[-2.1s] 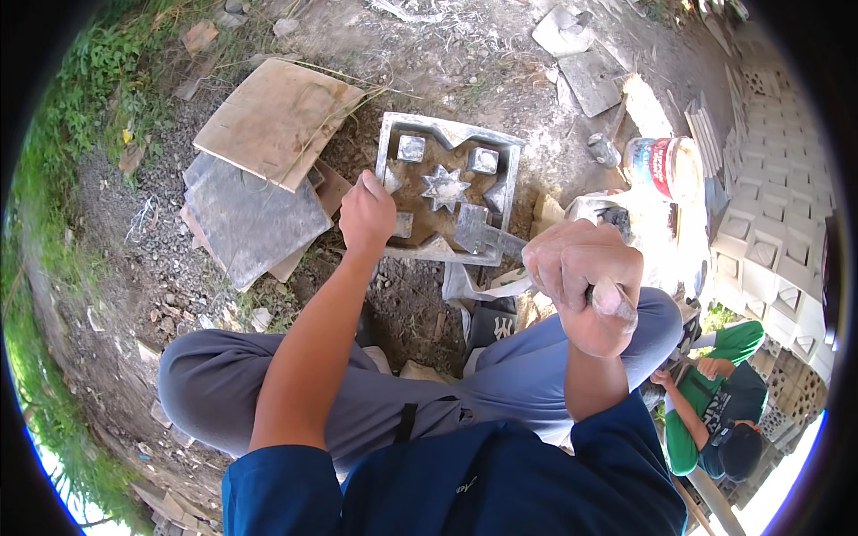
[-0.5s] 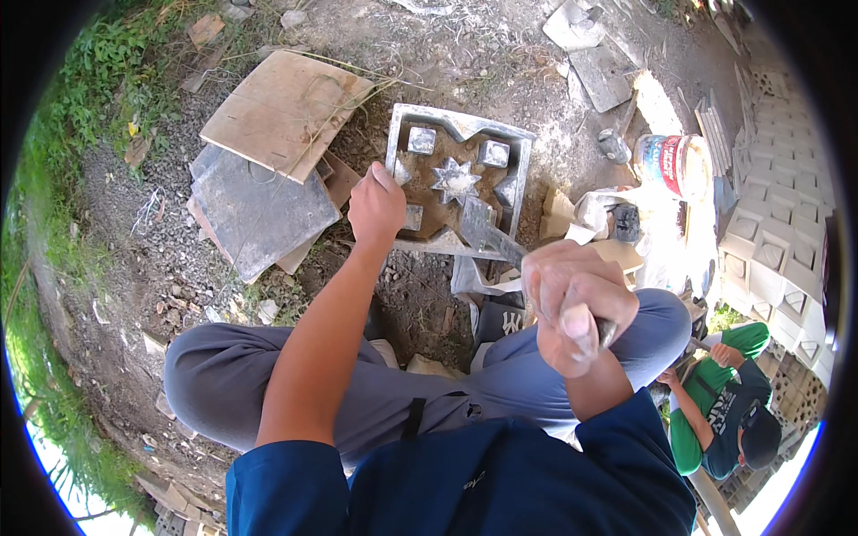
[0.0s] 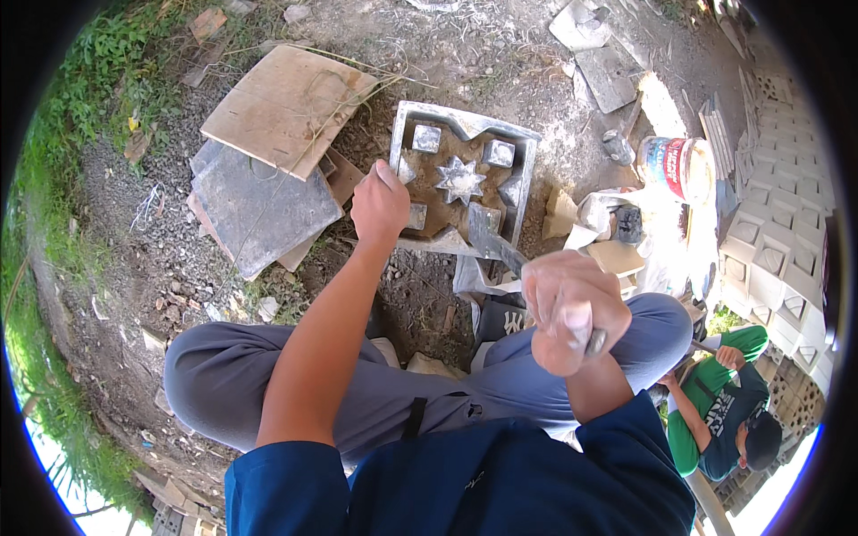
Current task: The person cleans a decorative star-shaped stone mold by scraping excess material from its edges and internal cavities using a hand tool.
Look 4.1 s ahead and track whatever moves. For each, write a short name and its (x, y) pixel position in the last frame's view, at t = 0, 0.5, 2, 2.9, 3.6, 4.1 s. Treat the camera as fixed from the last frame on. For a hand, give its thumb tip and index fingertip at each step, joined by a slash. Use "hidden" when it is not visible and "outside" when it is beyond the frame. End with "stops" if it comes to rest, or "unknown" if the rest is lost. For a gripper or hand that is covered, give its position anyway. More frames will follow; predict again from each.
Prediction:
metal scraper hand tool: (515, 260) (511, 248) (522, 257) (498, 235) (477, 231) (438, 259)
left hand: (381, 168)/(388, 184) (384, 162)/(391, 178) (385, 164)/(390, 177) (382, 163)/(388, 178) (383, 163)/(388, 178) (353, 190)/(369, 197)
right hand: (566, 307)/(556, 324) (557, 274)/(546, 296) (617, 321)/(603, 321) (570, 249)/(559, 275) (588, 231)/(523, 224) (471, 287)/(475, 247)

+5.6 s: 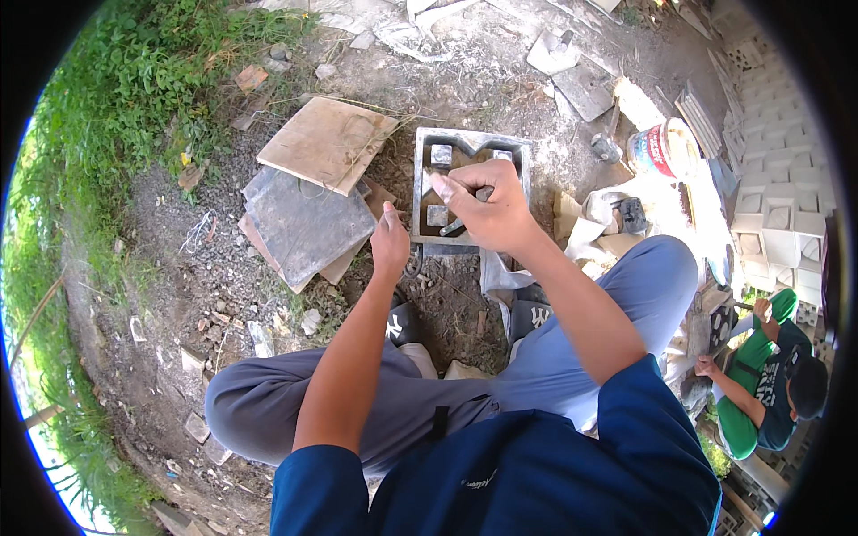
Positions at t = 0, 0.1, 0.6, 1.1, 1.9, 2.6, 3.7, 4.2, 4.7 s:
metal scraper hand tool: (465, 214) (466, 214) (480, 213) (477, 221) (474, 222) (445, 231) (424, 205) (427, 215) (425, 218)
left hand: (389, 201)/(400, 214) (384, 202)/(394, 215) (385, 203)/(395, 215) (381, 206)/(391, 216) (391, 203)/(399, 218) (439, 259)/(415, 217) (424, 253)/(419, 217) stops
right hand: (426, 178)/(462, 207) (427, 182)/(460, 210) (433, 197)/(480, 222) (432, 215)/(486, 233) (462, 215)/(510, 236) (438, 214)/(446, 229) (458, 193)/(456, 192) (448, 234)/(477, 252) (436, 255)/(461, 253)

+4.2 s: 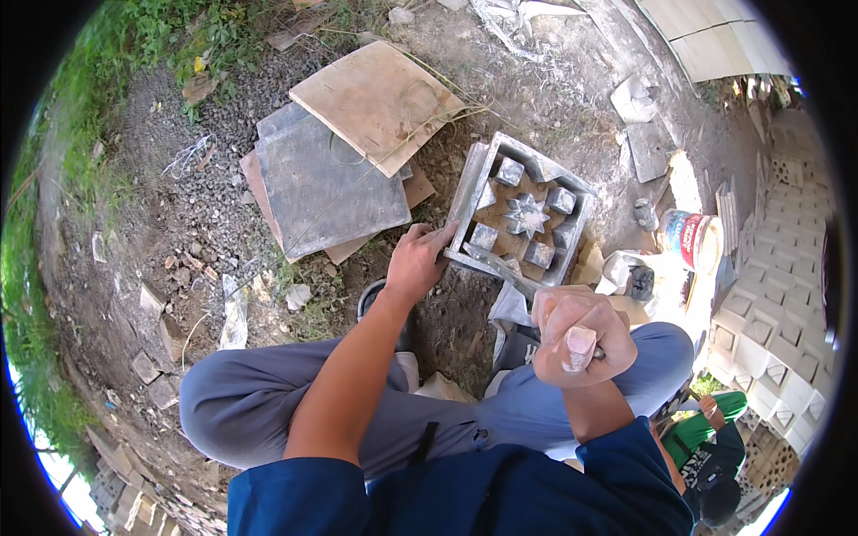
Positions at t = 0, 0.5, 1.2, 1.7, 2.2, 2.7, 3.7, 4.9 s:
metal scraper hand tool: (528, 287) (528, 293) (537, 296) (548, 296) (542, 289) (551, 287) (580, 267) (556, 252)
left hand: (443, 258)/(456, 219) (442, 258)/(457, 221) (436, 263)/(452, 227) (425, 259)/(445, 227) (421, 261)/(440, 230) (423, 260)/(438, 233) (433, 261)/(445, 228) (451, 252)/(453, 207)
right hand: (557, 333)/(562, 346) (535, 348)/(553, 347) (502, 331)/(538, 368) (504, 340)/(542, 384) (482, 340)/(528, 378) (507, 344)/(539, 376) (581, 303)/(608, 324) (563, 184)/(551, 215)

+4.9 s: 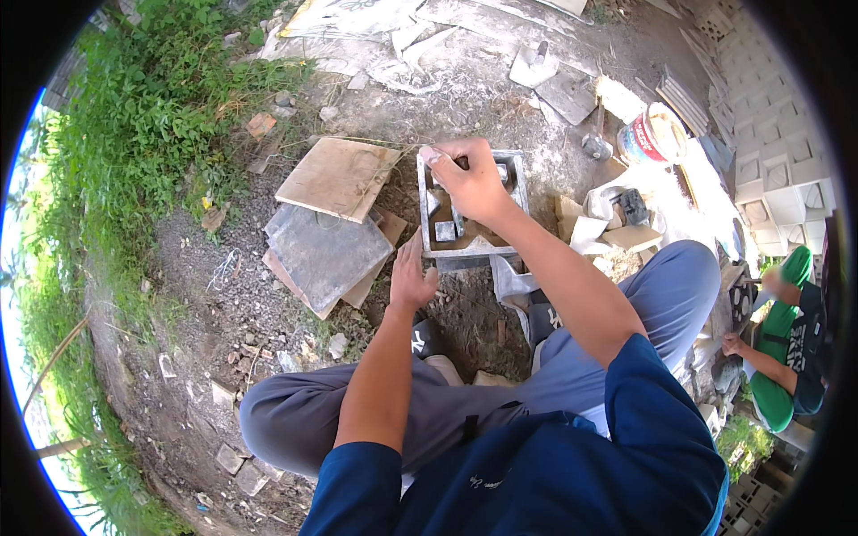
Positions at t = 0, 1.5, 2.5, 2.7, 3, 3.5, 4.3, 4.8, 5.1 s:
metal scraper hand tool: (459, 198) (455, 166) (433, 149) (431, 147) (437, 150) (440, 150) (451, 149) (448, 156) (449, 158)
left hand: (436, 261)/(420, 227) (434, 230)/(420, 200) stops
right hand: (426, 153)/(439, 177) (426, 118)/(449, 151) (383, 114)/(409, 134) (384, 113)/(391, 132) (388, 104)/(404, 134) (388, 115)/(400, 142) (405, 109)/(415, 135) (405, 111)/(430, 141) (426, 110)/(435, 145)

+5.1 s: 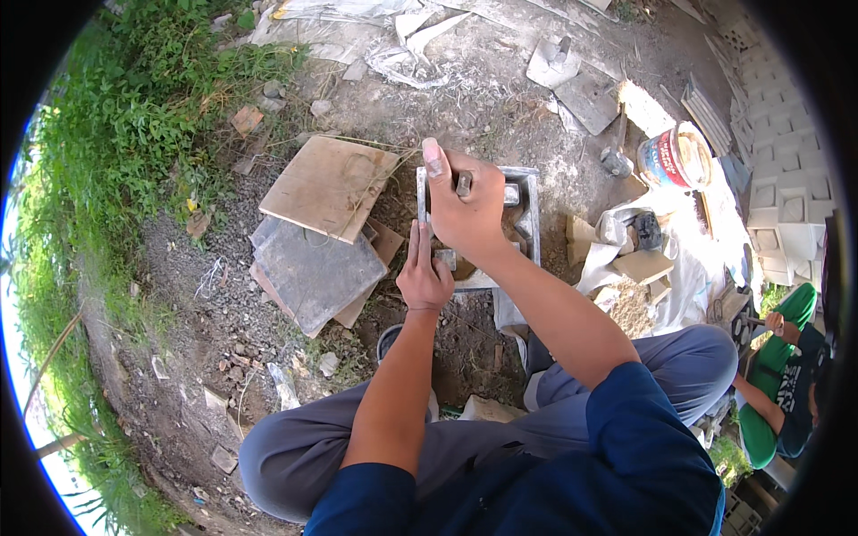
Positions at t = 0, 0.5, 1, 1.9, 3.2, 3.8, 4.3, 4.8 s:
metal scraper hand tool: (453, 204) (439, 226) (437, 226) (443, 233) (437, 223) (441, 214) (439, 218) (416, 187)
left hand: (433, 259)/(421, 221) (463, 257)/(412, 219) stops
right hand: (427, 139)/(436, 183) (433, 156)/(444, 197) (451, 145)/(462, 188) (456, 166)/(466, 214) (415, 149)/(444, 191) (410, 157)/(453, 192) (451, 150)/(472, 183) (444, 99)/(480, 153)

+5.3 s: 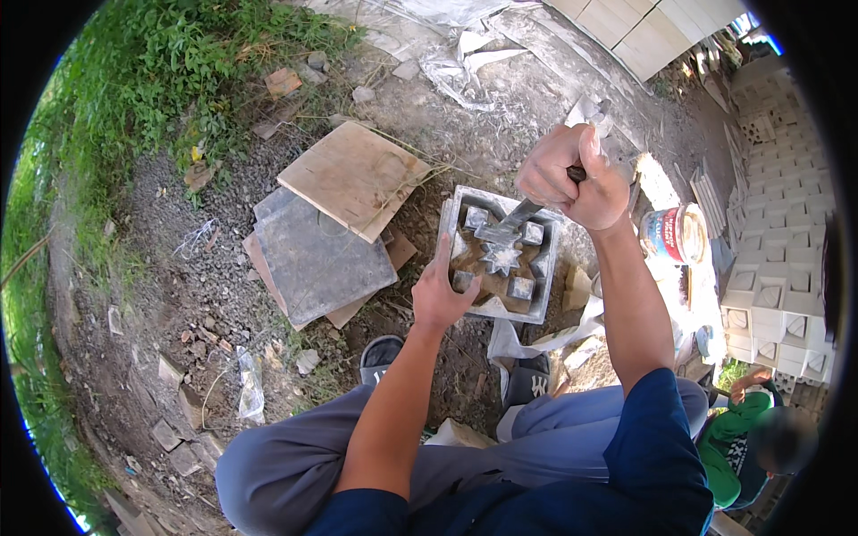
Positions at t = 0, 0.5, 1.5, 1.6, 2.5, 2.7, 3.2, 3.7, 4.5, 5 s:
metal scraper hand tool: (526, 209) (524, 200) (521, 219) (522, 221) (510, 206) (514, 211) (517, 211) (512, 229) (510, 222) (511, 217)
right hand: (597, 133)/(588, 192) (534, 111)/(562, 176) (515, 192)/(534, 222) (508, 198)/(519, 220) (497, 135)/(509, 183) (500, 157)/(516, 198) (508, 146)/(528, 196) (511, 194)/(541, 236) (500, 193)/(526, 227) (486, 166)/(524, 202)

